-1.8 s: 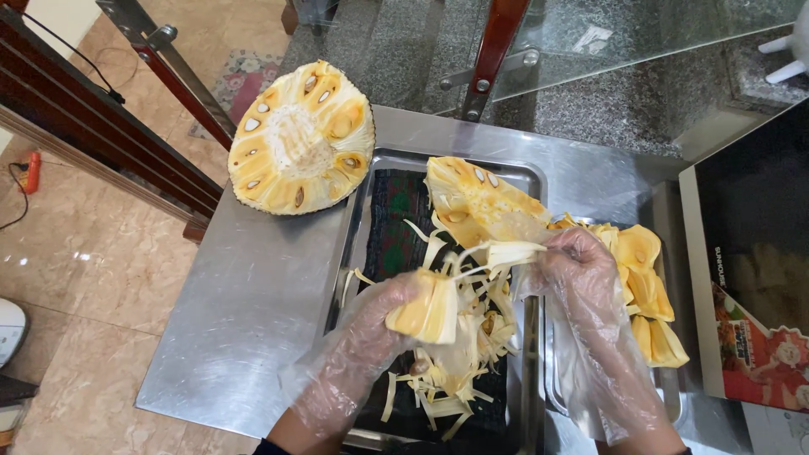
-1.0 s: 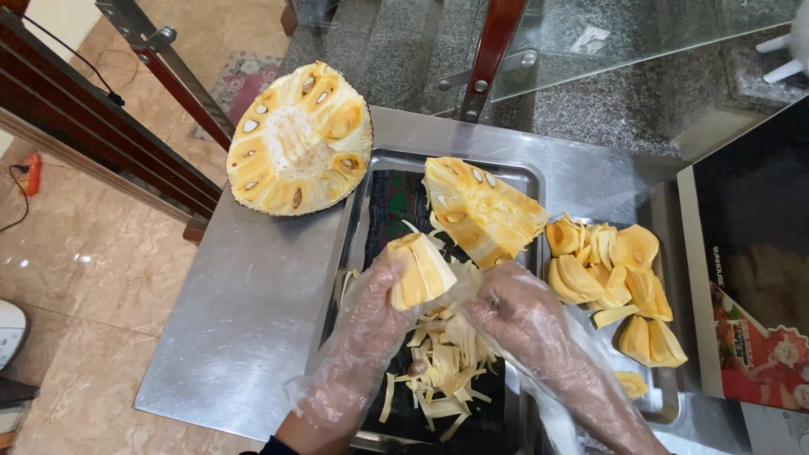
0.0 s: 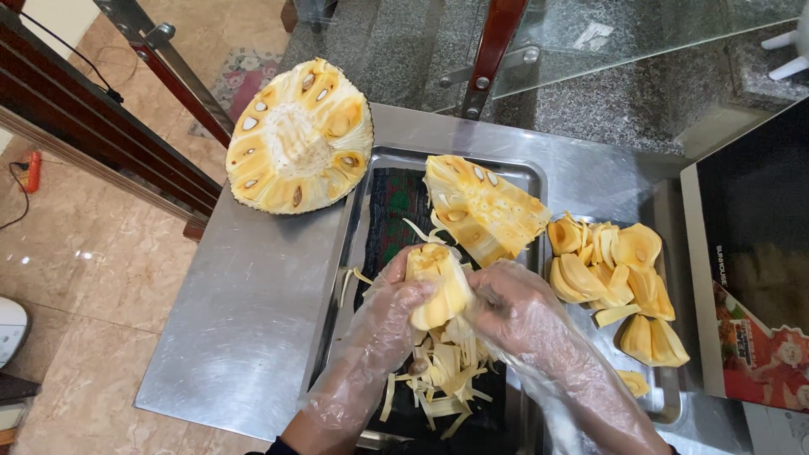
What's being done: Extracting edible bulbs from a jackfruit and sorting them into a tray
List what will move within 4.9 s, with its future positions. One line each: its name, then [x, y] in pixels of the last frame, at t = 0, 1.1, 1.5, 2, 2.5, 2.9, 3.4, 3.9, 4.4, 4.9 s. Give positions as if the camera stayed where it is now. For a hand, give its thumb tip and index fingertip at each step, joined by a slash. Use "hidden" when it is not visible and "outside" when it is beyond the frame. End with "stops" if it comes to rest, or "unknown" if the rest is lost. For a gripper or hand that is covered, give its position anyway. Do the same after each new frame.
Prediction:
yellow jackfruit bulb: [437, 286] [417, 277] [410, 263] [436, 275] [445, 290] [444, 292] [452, 305] [461, 318] [463, 321] [467, 321]
left hand: [432, 289]/[432, 250] [402, 263]/[430, 248] [382, 248]/[419, 235] [418, 271]/[432, 244] [425, 284]/[440, 253] [423, 286]/[444, 255] [438, 308]/[459, 263] [452, 335]/[469, 277] [458, 350]/[475, 286] [468, 363]/[486, 291]
right hand: [480, 306]/[463, 287] [502, 282]/[488, 268] [493, 322]/[471, 278] [474, 300]/[471, 287] [476, 315]/[478, 301] [488, 316]/[478, 301] [485, 325]/[483, 312] [492, 325]/[494, 301] [495, 333]/[498, 309] [496, 333]/[498, 316]

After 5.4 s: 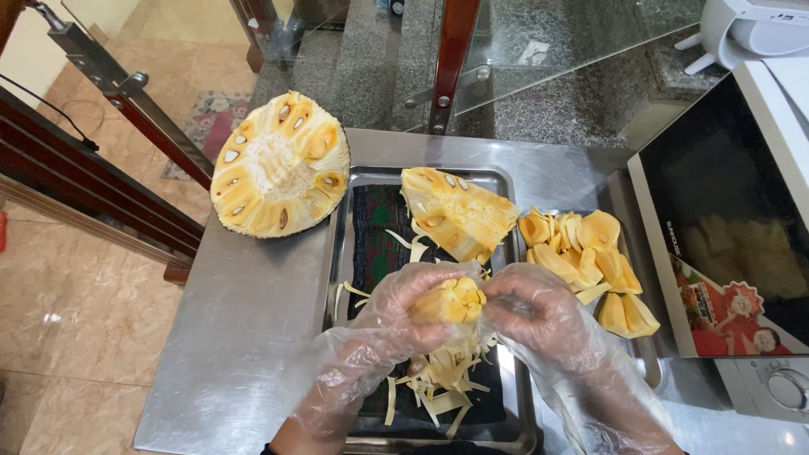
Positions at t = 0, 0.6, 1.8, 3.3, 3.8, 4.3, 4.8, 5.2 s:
yellow jackfruit bulb: [451, 302] [446, 301] [393, 271] [346, 251] [368, 254] [399, 257] [416, 256] [433, 264]
left hand: [465, 334]/[467, 266] [450, 332]/[460, 272] [371, 273]/[388, 233] [312, 239]/[340, 227] [333, 243]/[367, 224] [369, 245]/[391, 226] [381, 244]/[404, 220] [435, 270]/[419, 235]
right hand: [482, 311]/[484, 295] [481, 305]/[478, 285] [496, 309]/[493, 299] [488, 339]/[507, 333] [485, 299]/[472, 280] [458, 295]/[457, 274] [445, 299]/[453, 247] [455, 298]/[460, 238]

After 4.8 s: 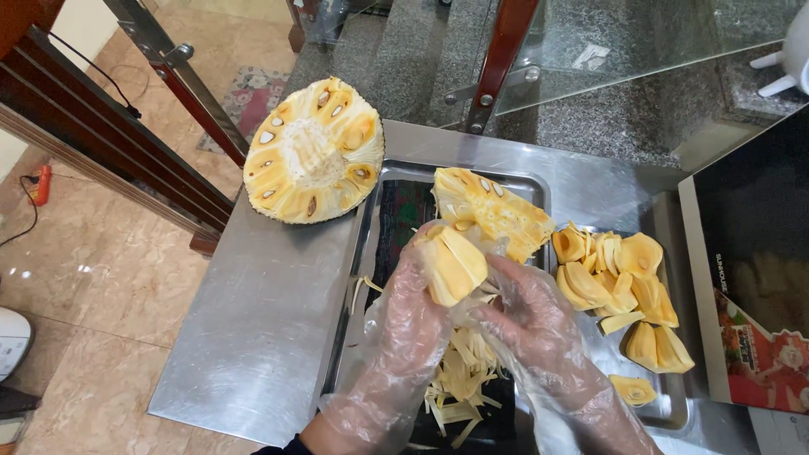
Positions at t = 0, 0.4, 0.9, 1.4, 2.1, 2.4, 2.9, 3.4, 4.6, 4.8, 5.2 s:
yellow jackfruit bulb: [454, 264] [470, 274] [462, 279] [462, 265] [479, 278] [463, 270] [465, 276] [468, 272] [493, 296] [480, 292] [466, 277]
left hand: [420, 248]/[444, 224] [475, 282]/[460, 243] [456, 300]/[456, 239] [454, 280]/[445, 228] [466, 292]/[463, 247] [453, 281]/[446, 240] [469, 299]/[445, 249] [479, 306]/[453, 245] [483, 319]/[482, 279] [498, 323]/[480, 267] [478, 313]/[447, 253]
right hand: [477, 311]/[491, 257] [487, 311]/[498, 248] [498, 308]/[488, 258] [489, 315]/[502, 251] [513, 303]/[500, 261] [514, 293]/[512, 264] [500, 299]/[501, 278] [521, 302]/[517, 287] [513, 309]/[511, 306] [516, 310]/[514, 300] [538, 304]/[538, 301]

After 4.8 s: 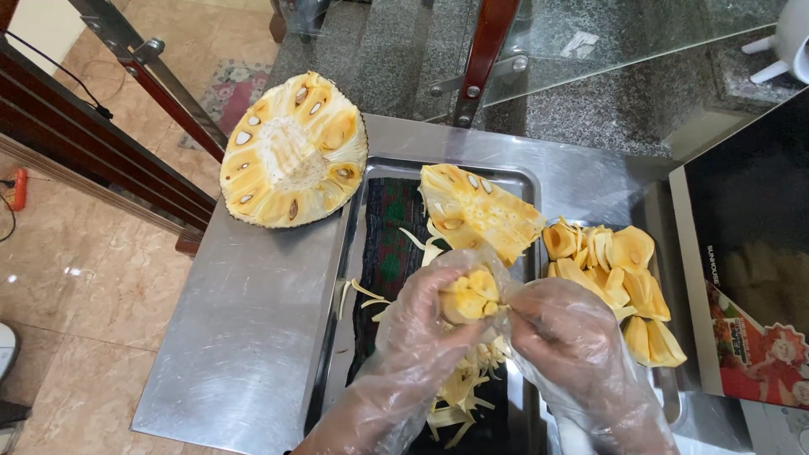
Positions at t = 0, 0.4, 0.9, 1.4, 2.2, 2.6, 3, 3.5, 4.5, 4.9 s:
yellow jackfruit bulb: [469, 296] [455, 279] [422, 270] [425, 266] [457, 283] [468, 274] [472, 291] [454, 285] [469, 294] [466, 293]
left hand: [488, 327]/[468, 270] [468, 316]/[435, 254] [410, 292]/[412, 244] [419, 291]/[410, 231] [469, 319]/[452, 251] [455, 318]/[437, 239] [466, 328]/[453, 252] [455, 319]/[439, 251] [481, 322]/[456, 269] [487, 321]/[455, 267]
right hand: [506, 314]/[505, 303] [529, 306]/[529, 304] [564, 307]/[559, 316] [489, 344]/[471, 314] [500, 313]/[506, 273] [497, 273]/[490, 256] [504, 285]/[482, 268] [507, 297]/[505, 284] [499, 312]/[501, 287] [496, 311]/[493, 284]

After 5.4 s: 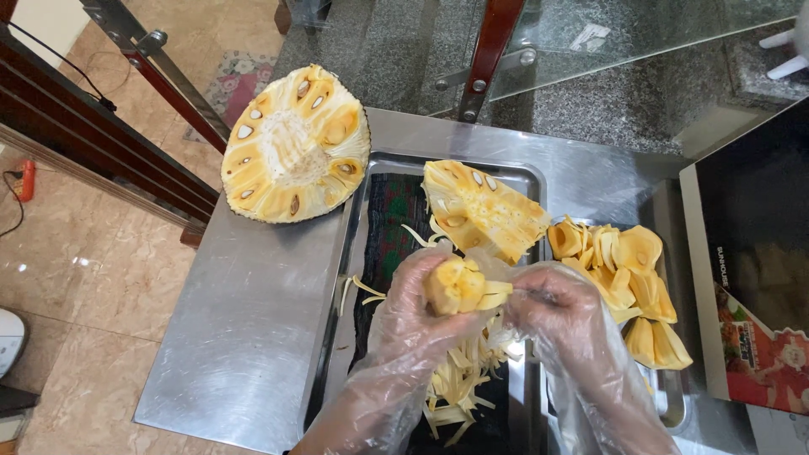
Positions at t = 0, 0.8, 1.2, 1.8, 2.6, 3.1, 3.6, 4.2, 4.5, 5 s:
yellow jackfruit bulb: [455, 287] [411, 260] [420, 268] [446, 283] [451, 288] [456, 293] [451, 304] [392, 268] [416, 268] [451, 294]
pale jackfruit fiber strip: [494, 294] [506, 282] hidden hidden hidden hidden hidden hidden hidden hidden
left hand: [486, 318]/[450, 259] [402, 279]/[424, 237] [407, 285]/[436, 245] [436, 310]/[437, 256] [443, 306]/[444, 260] [452, 312]/[457, 262] [436, 309]/[464, 278] [371, 260]/[427, 247] [400, 278]/[427, 250] [467, 322]/[422, 239]
right hand: [510, 307]/[509, 304] [541, 291]/[543, 288] [469, 334]/[485, 317] [479, 311]/[487, 296] [482, 314]/[486, 299] [489, 323]/[492, 319] [538, 332]/[527, 325] [512, 336]/[486, 311] [492, 350]/[489, 333] [494, 353]/[483, 332]

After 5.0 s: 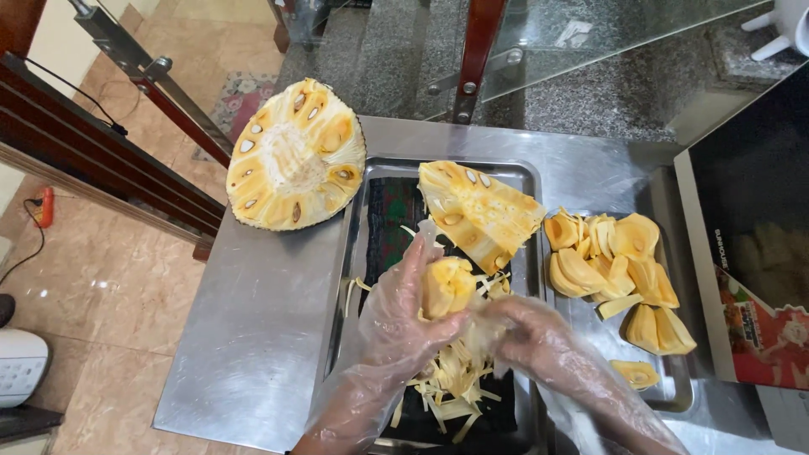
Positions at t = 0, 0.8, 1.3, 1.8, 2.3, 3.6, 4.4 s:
yellow jackfruit bulb: [446, 287] [444, 295] [456, 292] [480, 305] [518, 326] [576, 349] [623, 324]
left hand: [464, 313]/[416, 236] [437, 305]/[434, 266] [454, 304]/[440, 267] [478, 323]/[461, 267] [518, 355]/[492, 276] [427, 314]/[368, 257] [405, 317]/[350, 272]
right hand: [495, 344]/[483, 324] [489, 345]/[486, 293] [525, 370]/[525, 300] [512, 352]/[557, 256] [517, 360]/[542, 273] [610, 296]/[572, 318] [598, 344]/[651, 294]

